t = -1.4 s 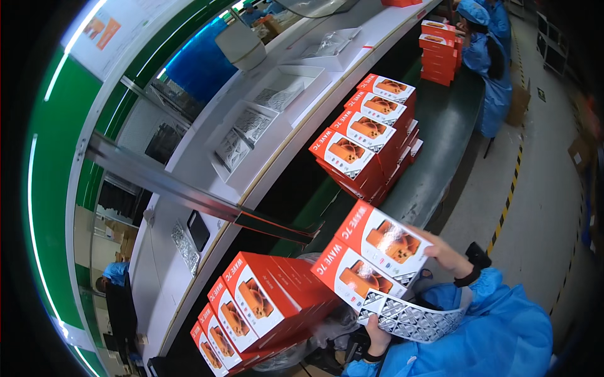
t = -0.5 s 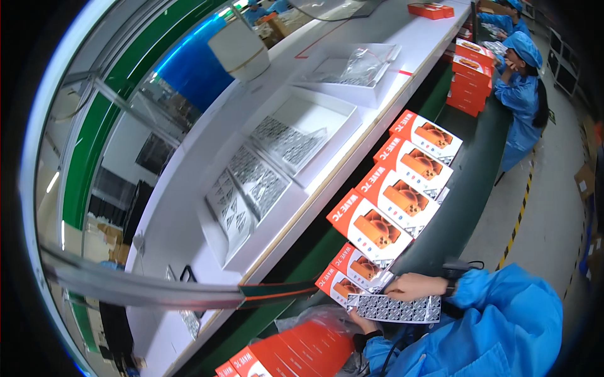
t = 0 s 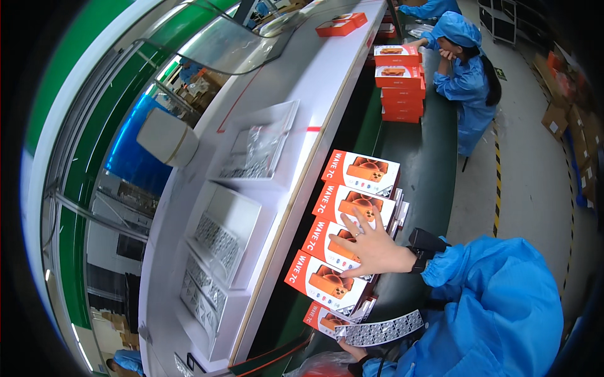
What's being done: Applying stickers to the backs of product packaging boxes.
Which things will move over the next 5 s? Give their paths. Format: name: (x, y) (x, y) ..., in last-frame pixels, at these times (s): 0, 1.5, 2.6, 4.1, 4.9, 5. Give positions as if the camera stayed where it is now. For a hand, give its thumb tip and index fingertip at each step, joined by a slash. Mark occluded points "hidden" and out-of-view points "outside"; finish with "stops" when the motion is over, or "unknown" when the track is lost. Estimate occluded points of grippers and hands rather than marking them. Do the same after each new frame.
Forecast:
sheet of triangular stickers: (379, 331) (411, 264) outside outside outside outside
pair of red-and-white phone boxes: (330, 321) (372, 245) (381, 237) stops
stacks of red phone boxes: (347, 231) (399, 152) stops
left hand: (340, 338)/(346, 327) (380, 277)/(379, 272) outside outside outside outside
right hand: (344, 273)/(334, 236) (409, 241)/(408, 245) outside outside outside outside

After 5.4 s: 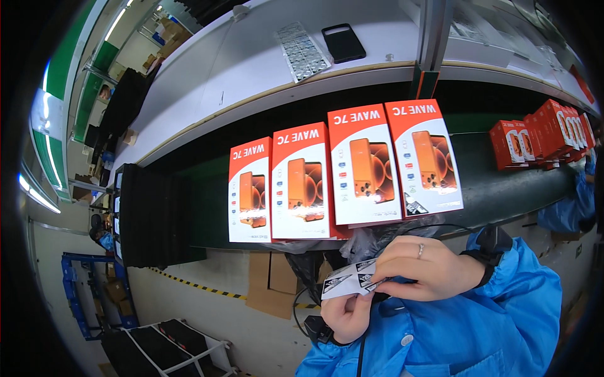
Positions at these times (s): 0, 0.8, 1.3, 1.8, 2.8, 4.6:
sheet of triangular stickers: (349, 281) (299, 246) (287, 242) (274, 243) (239, 242) (214, 262)
black triangular sticker: (366, 280) (341, 210) (342, 207) (337, 206) hidden hidden
black triangular sticker: hidden hidden hidden (307, 251) (286, 225) hidden
left hand: (368, 285)/(361, 282) (308, 272)/(287, 266) (297, 271)/(276, 263) (288, 271)/(267, 257) (248, 262)/(231, 258) (234, 267)/(228, 263)
right hand: (383, 292)/(380, 276) (354, 212)/(361, 210) (357, 212)/(366, 204) (313, 272)/(310, 253) (290, 225)/(299, 222) (237, 245)/(243, 240)

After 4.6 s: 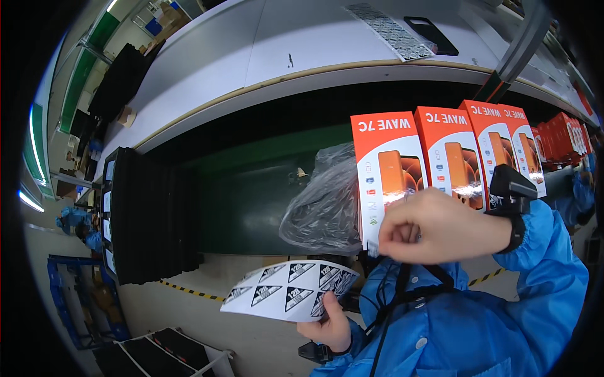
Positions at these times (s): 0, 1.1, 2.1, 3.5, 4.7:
sheet of triangular stickers: (291, 289) (391, 215) (553, 188) (537, 338) hidden
pair of red-and-white phone boxes: (420, 172) (429, 148) (578, 137) (559, 139) (559, 139)
pair of red-and-white phone boxes: hidden hidden (551, 144) (551, 144) (439, 162)
left hand: (328, 292)/(315, 287) (327, 213)/(339, 176) (553, 187)/(539, 163) (526, 343)/(540, 317) (407, 185)/(407, 178)
right hand: (391, 259)/(393, 251) (479, 195)/(479, 136) (598, 187)/(584, 153) (505, 203)/(500, 206) (499, 184)/(487, 183)

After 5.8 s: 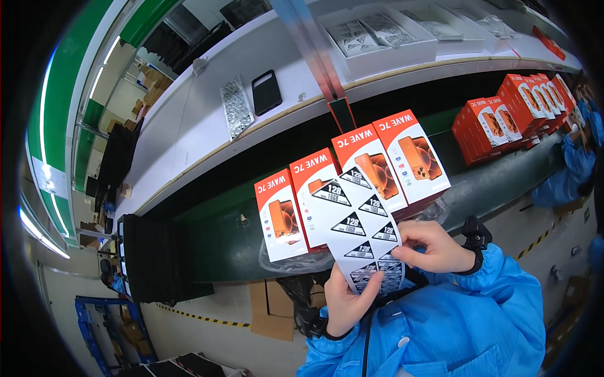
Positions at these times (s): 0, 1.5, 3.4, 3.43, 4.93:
sheet of triangular stickers: (361, 231) (355, 238) (348, 261) (344, 263) (312, 258)
black triangular sticker: (389, 256) (414, 198) stops
black triangular sticker: hidden hidden (382, 261) (380, 262) (363, 222)
left hand: (379, 271)/(362, 252) (386, 253)/(376, 255) (378, 268)/(372, 264) (377, 268)/(372, 264) (339, 271)/(328, 267)
right hand: (394, 259)/(395, 253) (426, 199)/(429, 196) (390, 267)/(386, 253) (389, 268)/(386, 254) (371, 223)/(375, 219)

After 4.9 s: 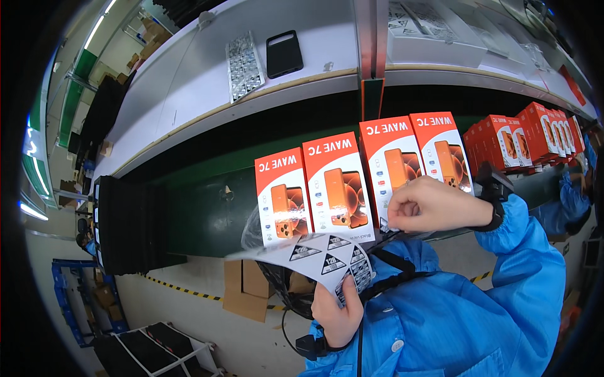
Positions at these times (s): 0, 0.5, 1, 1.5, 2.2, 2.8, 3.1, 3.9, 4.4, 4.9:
sheet of triangular stickers: (316, 259) (311, 261) (303, 260) (300, 262) (276, 271) (266, 267) (267, 269) (256, 292) (233, 275) (228, 268)
black triangular sticker: hidden hidden hidden (348, 260) (318, 267) (323, 243) (326, 244) (323, 242) (323, 242) hidden
black triangular sticker: hidden hidden hidden hidden hidden hidden hidden (286, 292) (269, 290) (275, 252)
left hand: (348, 278)/(335, 271) (340, 282)/(326, 271) (339, 281)/(321, 272) (336, 287)/(302, 267) (321, 285)/(306, 278) (299, 284)/(289, 280) (301, 284)/(291, 280) (289, 297)/(285, 291) (271, 286)/(257, 280) (249, 283)/(241, 277)
right hand: (396, 228)/(398, 223) (393, 218)/(399, 220) (391, 218)/(398, 209) (361, 280)/(358, 266) (333, 282)/(334, 272) (332, 243)/(340, 241) (335, 245)/(344, 236) (296, 303)/(285, 289) (278, 295)/(278, 286) (279, 251)/(283, 249)

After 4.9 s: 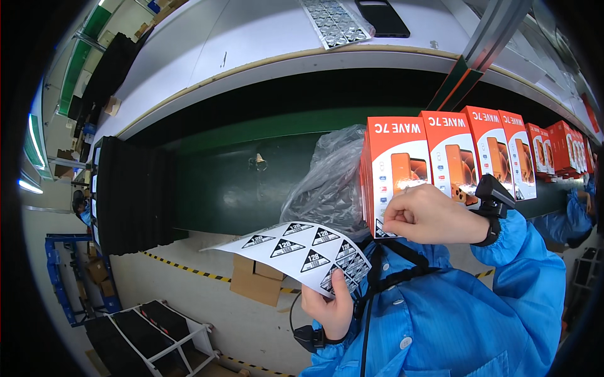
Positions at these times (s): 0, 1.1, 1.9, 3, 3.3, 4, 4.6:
sheet of triangular stickers: (302, 253) (373, 190) (534, 182) (564, 146) (550, 181) (509, 213) (480, 231)
pair of red-and-white phone boxes: (428, 170) (431, 139) (561, 140) (564, 145) stops
black triangular sticker: hidden hidden hidden hidden hidden (524, 220) (512, 209)
left hand: (334, 271)/(320, 264) (354, 187)/(360, 169) (535, 180)/(529, 163) (566, 174)/(562, 164) (558, 209)/(551, 199) (520, 232)/(516, 225) (501, 239)/(494, 239)
right hand: (391, 229)/(393, 225) (467, 192)/(481, 144) (580, 186)/(565, 153) (571, 187)/(567, 183) (558, 207)/(558, 202) (531, 222)/(532, 216) (519, 211)/(517, 207)

